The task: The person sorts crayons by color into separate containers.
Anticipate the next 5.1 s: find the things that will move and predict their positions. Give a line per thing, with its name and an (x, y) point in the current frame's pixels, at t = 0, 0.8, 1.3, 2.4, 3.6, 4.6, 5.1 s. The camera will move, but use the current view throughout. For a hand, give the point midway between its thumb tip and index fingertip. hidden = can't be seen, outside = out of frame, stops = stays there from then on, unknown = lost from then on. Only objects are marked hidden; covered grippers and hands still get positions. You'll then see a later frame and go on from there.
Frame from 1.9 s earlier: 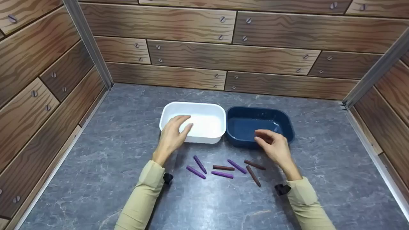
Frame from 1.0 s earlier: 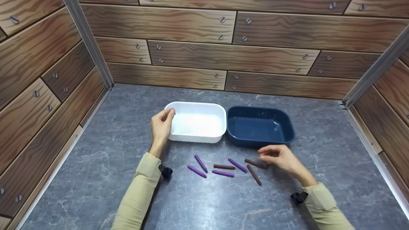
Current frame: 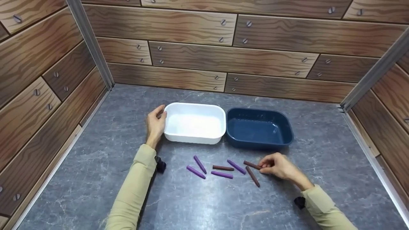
brown crayon: (253, 165) (255, 160) (238, 156) (204, 123) (194, 127) stops
right hand: (264, 170) (265, 164) (249, 158) (215, 127) (206, 130) stops

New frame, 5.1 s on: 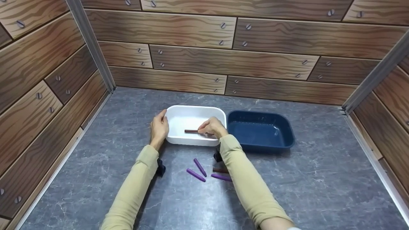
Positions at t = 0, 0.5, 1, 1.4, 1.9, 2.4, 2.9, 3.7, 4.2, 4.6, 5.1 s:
right hand: (205, 134) (206, 134) (206, 135) (206, 134) (204, 125) (216, 129) (235, 141) (255, 164) (261, 176) (261, 186) (261, 184)

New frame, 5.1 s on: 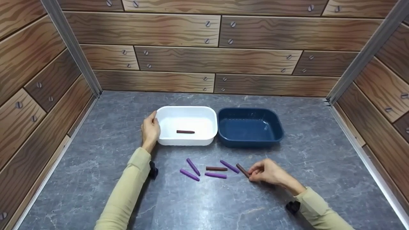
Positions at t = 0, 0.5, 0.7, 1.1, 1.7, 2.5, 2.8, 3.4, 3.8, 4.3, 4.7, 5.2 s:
brown crayon: (244, 172) (243, 172) (243, 171) (243, 165) (235, 152) (209, 134) (204, 128) (190, 120) (186, 121) (185, 123) (184, 124) (185, 127)
right hand: (254, 178) (253, 178) (253, 176) (254, 170) (246, 157) (222, 139) (217, 132) (204, 125) (198, 124) (198, 127) stops

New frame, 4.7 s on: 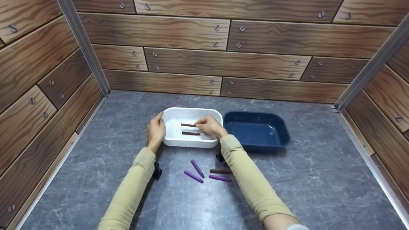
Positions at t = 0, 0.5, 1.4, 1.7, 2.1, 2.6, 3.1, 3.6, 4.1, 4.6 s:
right hand: (202, 130) (202, 132) (202, 129) (201, 127) (204, 128) (215, 138) (225, 152) (231, 163) (231, 164) (230, 170)

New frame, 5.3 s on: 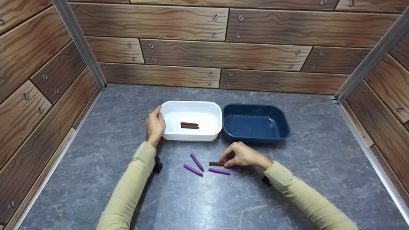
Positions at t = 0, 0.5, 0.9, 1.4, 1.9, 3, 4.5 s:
brown crayon: (219, 164) (217, 160) (216, 156) (208, 148) (200, 132) (190, 118) (190, 121)
right hand: (228, 166) (226, 161) (225, 157) (217, 149) (210, 135) (201, 122) (200, 123)

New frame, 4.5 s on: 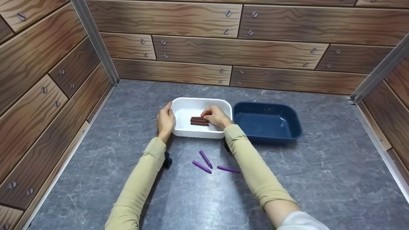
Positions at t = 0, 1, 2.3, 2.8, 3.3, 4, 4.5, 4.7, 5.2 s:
purple crayon: (206, 159) (206, 159) (206, 159) (206, 159) (206, 159) (208, 160) (232, 144) (242, 131) (254, 124)
left hand: (178, 109) (178, 108) (189, 114) (206, 135) (208, 152) (209, 158) (229, 145) (241, 135) (251, 128)
right hand: (210, 120) (212, 114) (297, 116) (301, 117) stops

